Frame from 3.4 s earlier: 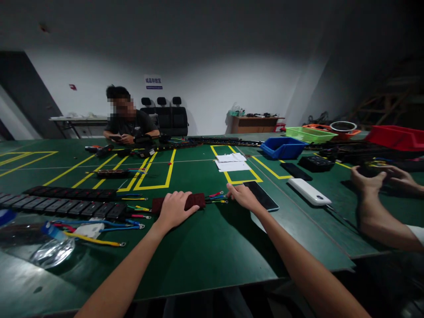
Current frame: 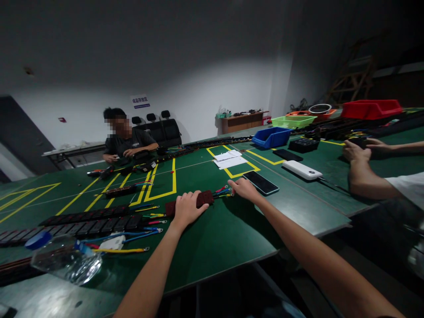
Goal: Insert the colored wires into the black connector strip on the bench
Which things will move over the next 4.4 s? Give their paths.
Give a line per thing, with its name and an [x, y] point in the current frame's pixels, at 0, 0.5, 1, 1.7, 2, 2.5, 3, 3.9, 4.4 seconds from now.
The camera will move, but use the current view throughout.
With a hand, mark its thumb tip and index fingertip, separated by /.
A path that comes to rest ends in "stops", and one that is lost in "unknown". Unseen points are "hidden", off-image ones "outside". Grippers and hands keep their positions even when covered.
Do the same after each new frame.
right hand: [230, 181]/[233, 194] [229, 180]/[230, 190] [228, 182]/[229, 190] [230, 180]/[230, 188] [225, 186]/[227, 193] [226, 185]/[229, 194] [226, 182]/[229, 192] [223, 182]/[222, 188] [226, 182]/[227, 191]

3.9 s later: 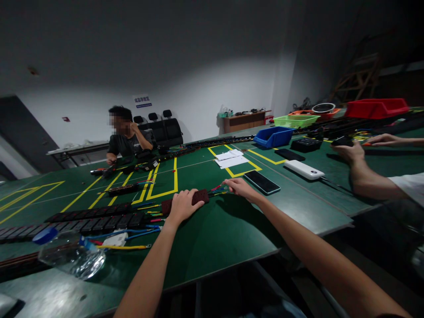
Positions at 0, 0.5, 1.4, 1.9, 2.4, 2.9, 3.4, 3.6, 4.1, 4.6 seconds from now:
right hand: [224, 181]/[223, 187] [227, 181]/[228, 191] [225, 182]/[225, 190] [224, 182]/[224, 188] [227, 181]/[227, 190] [227, 183]/[230, 193] [223, 183]/[223, 187] [222, 184]/[220, 185] [226, 183]/[227, 191] [225, 184]/[229, 194]

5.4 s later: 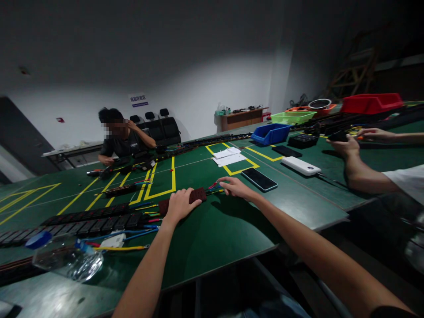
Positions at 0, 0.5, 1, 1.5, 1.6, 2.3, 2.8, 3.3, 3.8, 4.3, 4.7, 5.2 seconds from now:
right hand: [219, 183]/[217, 182] [225, 182]/[226, 190] [224, 183]/[226, 191] [220, 185]/[220, 186] [220, 186]/[218, 185] [224, 183]/[228, 192] [223, 183]/[225, 189] [219, 185]/[218, 185] [223, 183]/[224, 189] [224, 184]/[227, 193] [223, 183]/[224, 189] [221, 184]/[219, 185]

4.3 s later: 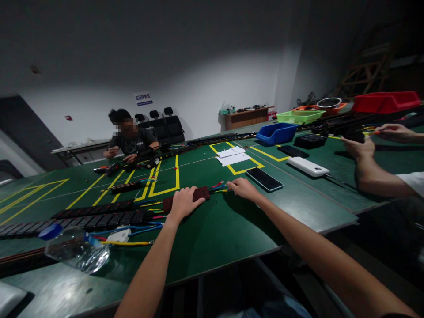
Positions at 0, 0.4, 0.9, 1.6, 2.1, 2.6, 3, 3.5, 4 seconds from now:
right hand: [228, 183]/[230, 192] [226, 182]/[227, 188] [224, 183]/[223, 184] [228, 180]/[229, 188] [227, 183]/[231, 192] [227, 182]/[229, 191] stops

